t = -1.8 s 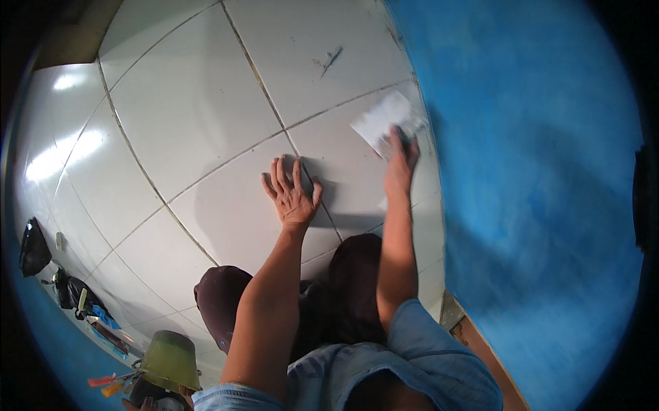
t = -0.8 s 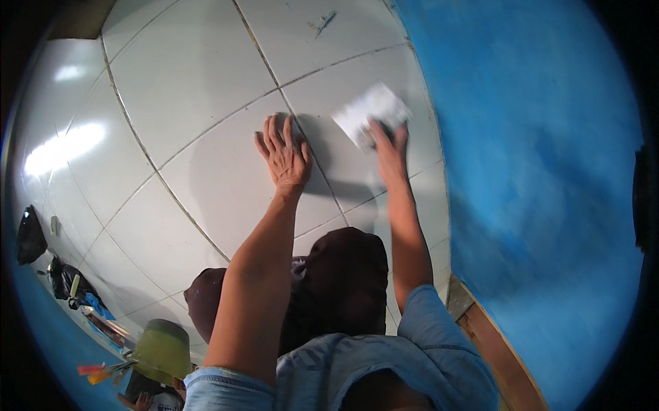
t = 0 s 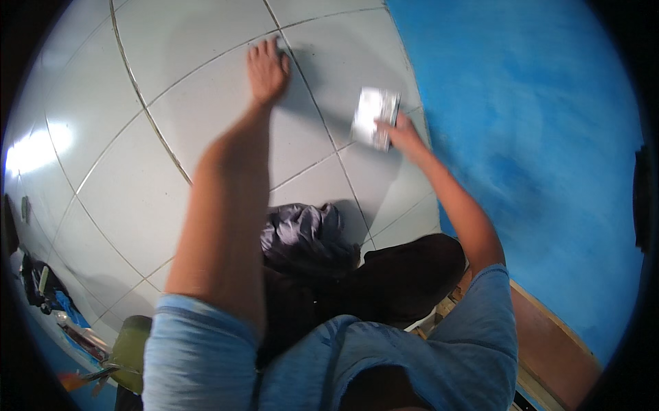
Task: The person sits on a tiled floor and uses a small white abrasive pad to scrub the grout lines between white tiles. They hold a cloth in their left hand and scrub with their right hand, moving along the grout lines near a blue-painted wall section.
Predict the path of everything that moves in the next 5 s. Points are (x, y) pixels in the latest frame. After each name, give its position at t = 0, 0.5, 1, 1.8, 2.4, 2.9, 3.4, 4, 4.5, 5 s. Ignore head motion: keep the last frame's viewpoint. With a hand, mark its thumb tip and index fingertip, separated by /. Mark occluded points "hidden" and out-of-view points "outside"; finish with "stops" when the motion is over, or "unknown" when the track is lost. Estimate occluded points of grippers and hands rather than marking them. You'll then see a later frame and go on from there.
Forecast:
white paint-stained pad: (376, 117) (321, 50) (331, 111) (300, 61) (253, 3) (317, 77) (348, 79) (315, 4) (322, 12) (344, 37)
left hand: (283, 55)/(275, 35) (127, 120)/(107, 116) (129, 116)/(112, 111) (130, 124)/(113, 118) (141, 119)/(123, 111) (133, 130)/(117, 122) (150, 137)/(129, 132) (247, 112)/(251, 84) (255, 113)/(258, 84) (248, 111)/(250, 83)
right hand: (375, 121)/(376, 114) (322, 55)/(323, 50) (335, 119)/(337, 112) (301, 79)/(300, 68) (265, 17)/(245, 9) (327, 82)/(304, 73) (346, 90)/(332, 74) (316, 12)/outside (335, 18)/(315, 6) (346, 51)/(332, 32)

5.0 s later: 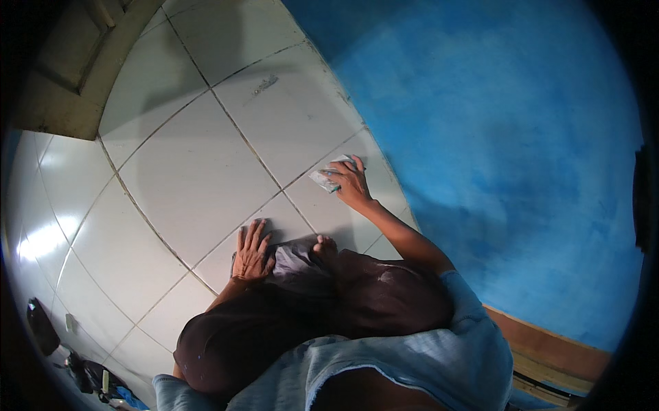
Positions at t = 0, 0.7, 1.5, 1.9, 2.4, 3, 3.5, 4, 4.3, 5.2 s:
white paint-stained pad: (335, 174) (307, 117) (325, 101) (355, 147) (335, 107) (349, 153) (340, 166) (336, 164) (337, 164) (346, 140)
right hand: (338, 185)/(324, 172) (308, 129)/(297, 117) (330, 111)/(318, 100) (355, 157)/(345, 147) (341, 119)/(328, 107) (350, 150)/(350, 150) (344, 162)/(340, 166) (342, 162)/(338, 164) (342, 161)/(337, 163) (352, 138)/(350, 139)

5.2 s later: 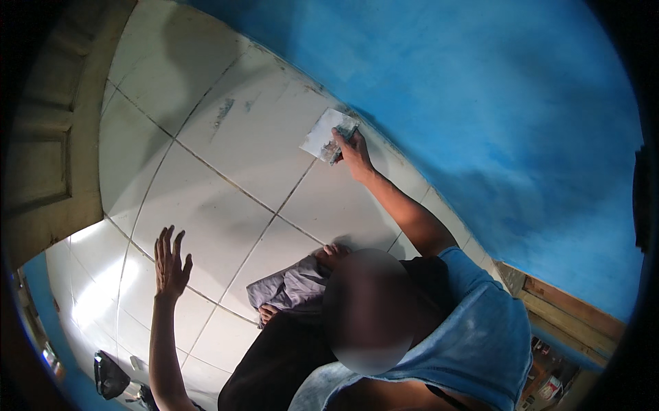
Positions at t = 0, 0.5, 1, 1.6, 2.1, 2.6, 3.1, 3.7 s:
white paint-stained pad: (329, 136) (349, 149) (334, 141) (323, 124) (304, 101) (291, 89) (287, 90) (275, 86)
left hand: (188, 255)/(183, 230) (192, 210)/(188, 207) (184, 220)/(178, 214) (175, 207)/(169, 196) (182, 187)/(171, 184) stops
right hand: (334, 133)/(335, 132) (354, 146)/(354, 148) (339, 137)/(341, 136) (322, 126)/(326, 121) (303, 103)/(306, 100) (290, 90)/(292, 87) (289, 89)/(295, 89) (272, 79)/(275, 76)

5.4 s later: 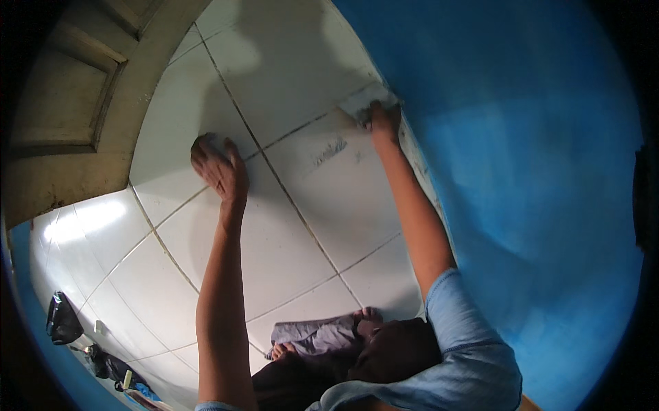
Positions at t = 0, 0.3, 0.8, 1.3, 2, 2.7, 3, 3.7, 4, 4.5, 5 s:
white paint-stained pad: (367, 106) (357, 75) (355, 66) (334, 51) (364, 108) (327, 69) (309, 60) (271, 48) (267, 65) (279, 80) (292, 129)
left hand: (225, 145)/(207, 138) (239, 127)/(218, 116) (245, 128)/(220, 117) (247, 129)/(223, 118) (248, 132)/(222, 118) (248, 131)/(223, 118) (248, 130)/(223, 118) (248, 131)/(225, 117) (247, 132)/(224, 119) (244, 134)/(223, 120) (237, 136)/(222, 116)
right hand: (366, 96)/(376, 88) (359, 73)/(366, 65) (355, 61)/(363, 55) (338, 43)/(345, 39) (380, 113)/(362, 100) (350, 78)/(327, 66) (327, 60)/(304, 50) (294, 54)/(270, 50) (283, 66)/(264, 60) (295, 72)/(269, 66) (308, 128)/(288, 121)

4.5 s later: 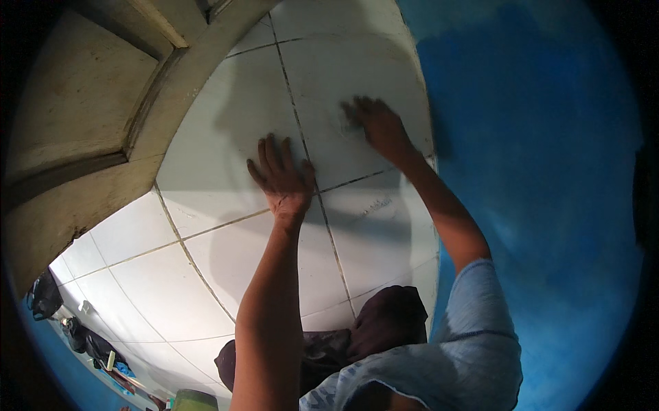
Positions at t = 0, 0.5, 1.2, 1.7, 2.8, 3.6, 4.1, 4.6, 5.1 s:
white paint-stained pad: (352, 118) (352, 173) (433, 222) (418, 266) (413, 286) (384, 299) (383, 299) (382, 291) (334, 256)
left hand: (304, 162)/(284, 141) (296, 162)/(285, 137) (298, 152)/(285, 129) (244, 251)/(226, 246) (251, 270)/(247, 265) (330, 346)/(341, 337) stops
right hand: (370, 115)/(347, 100) (367, 177)/(350, 164) (433, 223)/(439, 207) (419, 268)/(418, 261) (421, 285)/(416, 278) (385, 298)/(387, 293) (386, 297)/(385, 288) (391, 294)/(386, 284) (339, 260)/(342, 249)

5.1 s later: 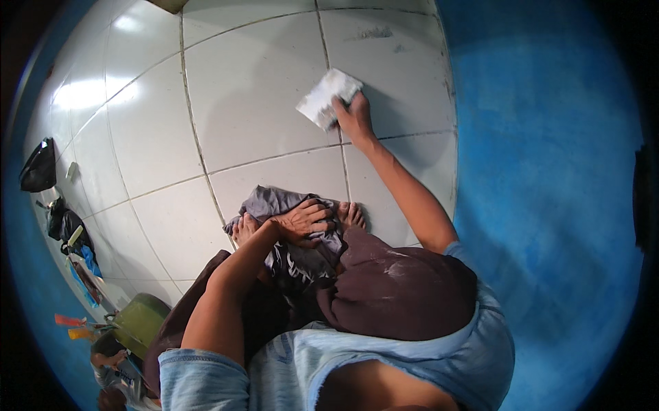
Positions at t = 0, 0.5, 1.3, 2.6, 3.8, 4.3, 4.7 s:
white paint-stained pad: (329, 99) (363, 141) (316, 97) (334, 43) (327, 35) (405, 39) (340, 42)
right hand: (335, 101)/(340, 95) (361, 139)/(368, 127) (331, 96)/(336, 93) (349, 47)/(352, 41) (351, 37)/(356, 30) (397, 34)/(410, 34) (347, 39)/(361, 33)

